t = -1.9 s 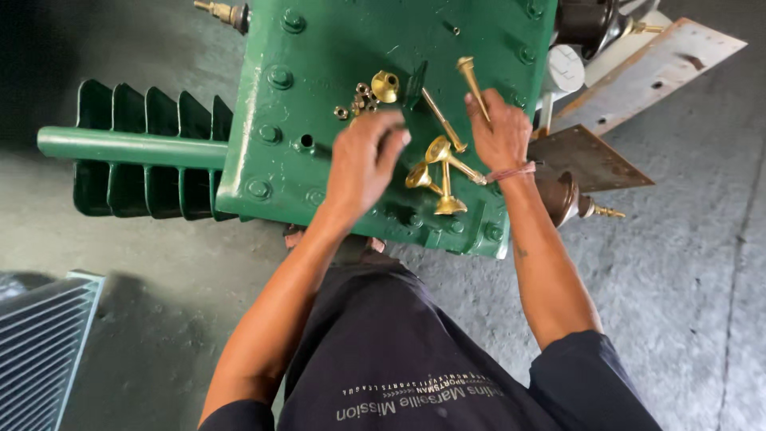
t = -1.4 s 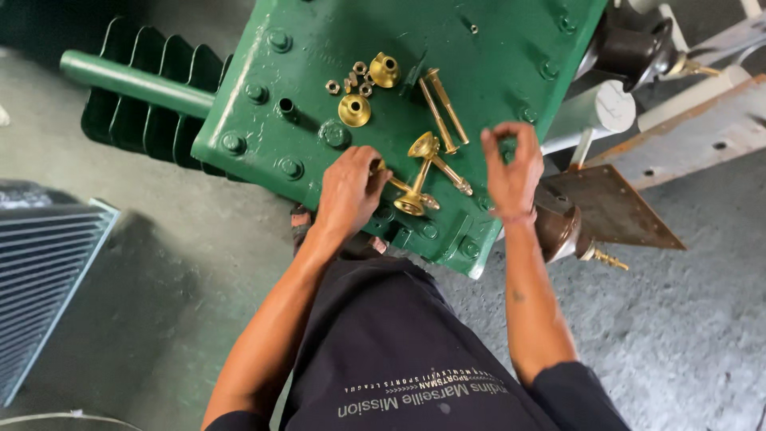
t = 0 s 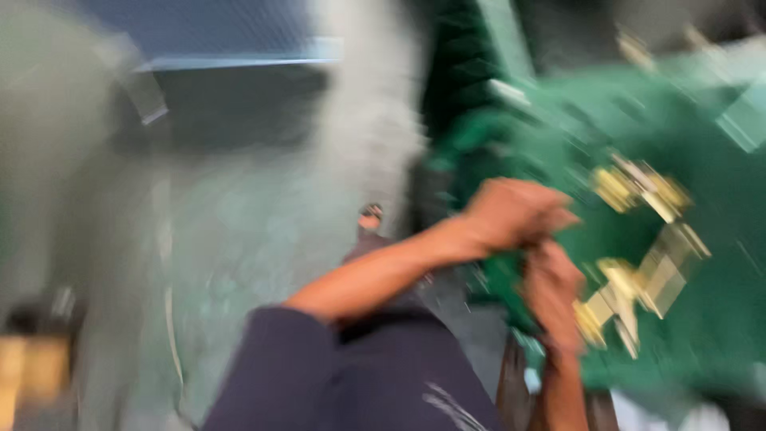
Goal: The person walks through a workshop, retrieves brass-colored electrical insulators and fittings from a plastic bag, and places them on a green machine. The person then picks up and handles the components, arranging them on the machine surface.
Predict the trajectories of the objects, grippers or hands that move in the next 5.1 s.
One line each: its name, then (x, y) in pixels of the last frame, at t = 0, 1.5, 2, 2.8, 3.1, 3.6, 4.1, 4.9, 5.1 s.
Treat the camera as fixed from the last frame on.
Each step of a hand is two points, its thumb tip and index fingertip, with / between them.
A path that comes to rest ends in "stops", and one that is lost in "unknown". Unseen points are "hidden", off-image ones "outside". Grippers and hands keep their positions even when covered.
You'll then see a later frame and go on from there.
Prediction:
long brass bolt: hidden (244, 183) (225, 217) outside hidden hidden hidden hidden hidden
small hex nuts: hidden (265, 165) (252, 197) outside hidden hidden hidden hidden hidden
left hand: (564, 220)/(549, 212) (238, 156)/(257, 159) (208, 201)/(233, 188) outside outside outside outside outside outside
right hand: (533, 257)/(532, 257) (268, 167)/(293, 174) (275, 190)/(281, 204) outside/(16, 243) outside outside outside outside outside

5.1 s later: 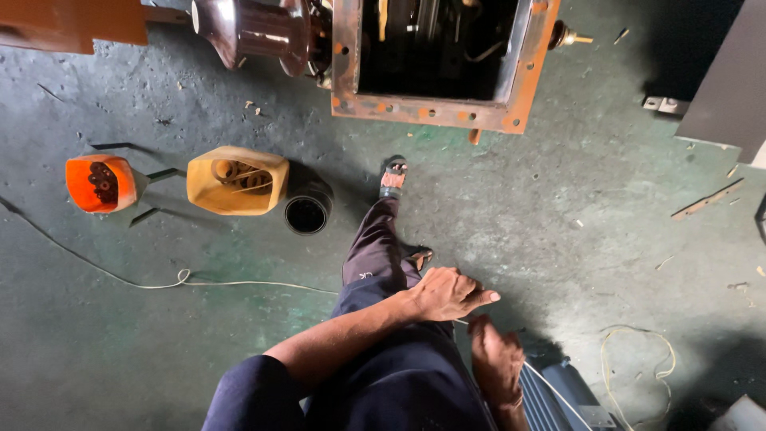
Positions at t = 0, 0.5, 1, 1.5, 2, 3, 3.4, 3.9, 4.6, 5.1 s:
long brass bolt: hidden (465, 345) outside outside outside outside outside outside outside outside
left hand: (493, 299)/(466, 295) (463, 331)/(484, 327) outside outside outside outside outside outside outside outside
right hand: (480, 320)/(474, 325) (460, 357)/(461, 354) outside outside outside outside outside outside outside outside

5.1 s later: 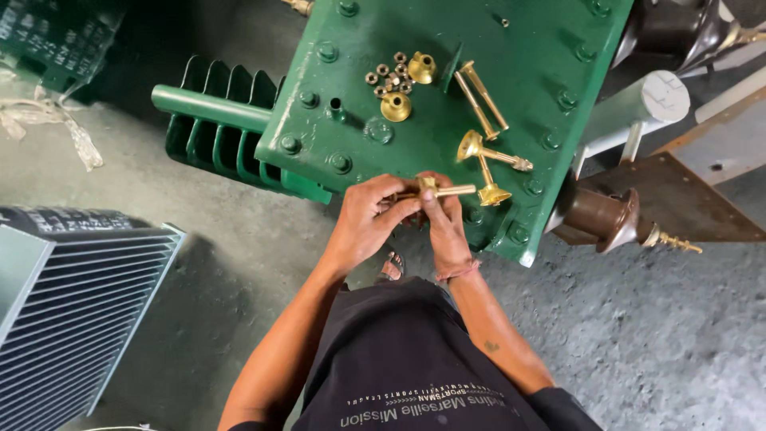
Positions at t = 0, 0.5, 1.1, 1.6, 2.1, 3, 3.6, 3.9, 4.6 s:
long brass bolt: (475, 105) (475, 105) (475, 105) (475, 105) (483, 91) stops
long brass bolt: (440, 192) (330, 178) (464, 121) (496, 76) (494, 83) stops
brass bell-shaped cap: (427, 187) (431, 107) (428, 133) (428, 133) (428, 133) (428, 133) (432, 130) (427, 108) (427, 108)
long brass bolt: (500, 157) (500, 157) (500, 157) (500, 157) (500, 157) (500, 157) (524, 142) (518, 202) (369, 266)
brass bell-shaped cap: (469, 146) (469, 146) (469, 146) (469, 146) (469, 146) (469, 146) (498, 126) (510, 167) (382, 238)
small hex nuts: (522, 164) (522, 164) (522, 164) (522, 164) (522, 164) (522, 164) hidden hidden (358, 285)
left hand: (418, 199)/(421, 186) (298, 193)/(306, 186) (379, 193)/(371, 167) (343, 217)/(350, 213) (344, 223)/(351, 220) (326, 258)/(333, 253) (438, 150)/(443, 136) (448, 165)/(449, 158) (376, 284)/(366, 259)
right hand: (428, 190)/(421, 178) (411, 116)/(436, 93) (488, 133)/(496, 139) (492, 92)/(510, 77) (482, 109)/(495, 71) (488, 40)/(502, 29) (516, 139)/(520, 144) (528, 179)/(507, 196) (409, 245)/(371, 255)

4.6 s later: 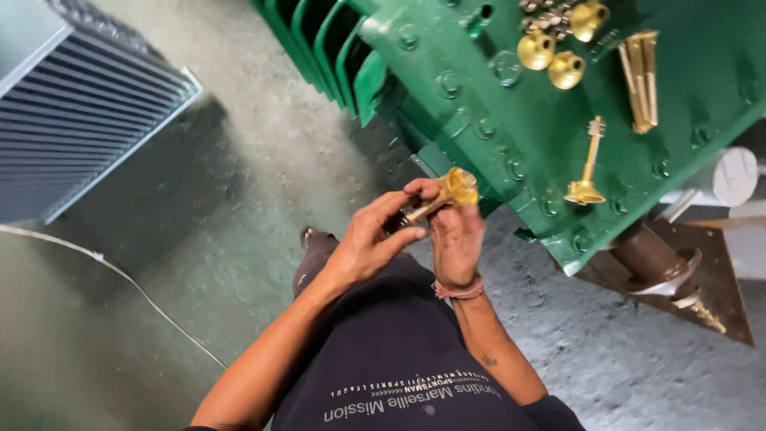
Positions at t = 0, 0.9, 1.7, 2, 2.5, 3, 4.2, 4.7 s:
long brass bolt: (427, 208) (262, 244) (209, 229) (215, 239) (195, 335) (286, 287) (380, 208) (339, 210)
brass bell-shaped cap: (460, 187) hidden (256, 245) hidden hidden hidden hidden hidden
small hex nuts: (401, 221) hidden (184, 213) (185, 218) (201, 305) (280, 268) hidden (332, 198)
left hand: (418, 228)/(418, 199) (211, 227)/(230, 197) (158, 269)/(157, 246) (165, 275)/(168, 258) (183, 327)/(181, 299) (273, 275)/(281, 241) (380, 169)/(362, 186) (343, 163)/(332, 183)
right hand: (476, 207)/(426, 198) (295, 259)/(281, 242) (232, 180)/(244, 184) (245, 191)/(258, 196) (236, 319)/(269, 338) (302, 297)/(294, 278) (384, 230)/(380, 225) (342, 220)/(364, 231)

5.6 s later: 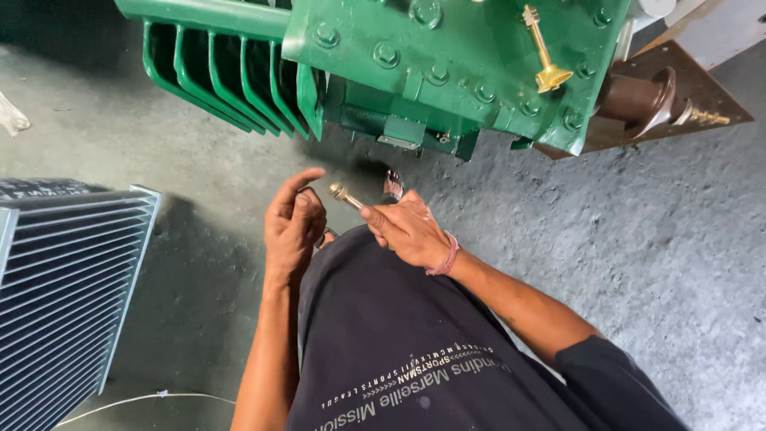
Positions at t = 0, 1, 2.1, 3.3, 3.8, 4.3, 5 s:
long brass bolt: (354, 202) (396, 185) (399, 170) (421, 148) (466, 100) (557, 53) (552, 27)
brass bell-shaped cap: hidden hidden hidden hidden hidden (542, 119) (486, 50)
small hex nuts: (339, 192) hidden hidden hidden hidden outside outside
left hand: (316, 193)/(326, 180) (378, 150)/(372, 170) (386, 142)/(368, 174) (392, 118)/(384, 146) outside/(409, 11) outside (489, 73)/(477, 46)
right hand: (369, 210)/(387, 241) (404, 197)/(427, 204) (409, 182)/(424, 185) (433, 161)/(420, 159) (482, 112)/(492, 140) (565, 65)/(538, 104) (543, 27)/(498, 33)

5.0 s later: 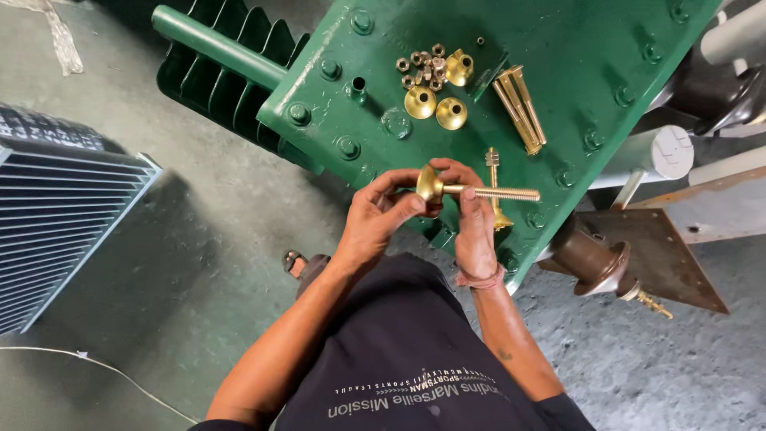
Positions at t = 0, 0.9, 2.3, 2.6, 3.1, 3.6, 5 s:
long brass bolt: (485, 192) (406, 175) (530, 95) (528, 98) (527, 97) (529, 101) hidden
brass bell-shaped cap: (430, 184) (521, 120) (444, 84) (444, 84) (444, 84) (444, 84) hidden
brass bolt with cap and nuts: (494, 186) (494, 186) (494, 186) (494, 186) (494, 186) (494, 186) (285, 376)
left hand: (425, 206)/(426, 176) (365, 182)/(376, 187) (386, 195)/(396, 195) (375, 201)/(384, 203) (373, 205)/(381, 206) (448, 150)/(453, 140) (271, 363)/(278, 353)
right hand: (474, 189)/(444, 174) (485, 134)/(519, 110) (487, 141)/(541, 101) (499, 150)/(533, 95) (507, 147)/(530, 87) (527, 167)/(546, 166) (300, 369)/(311, 369)

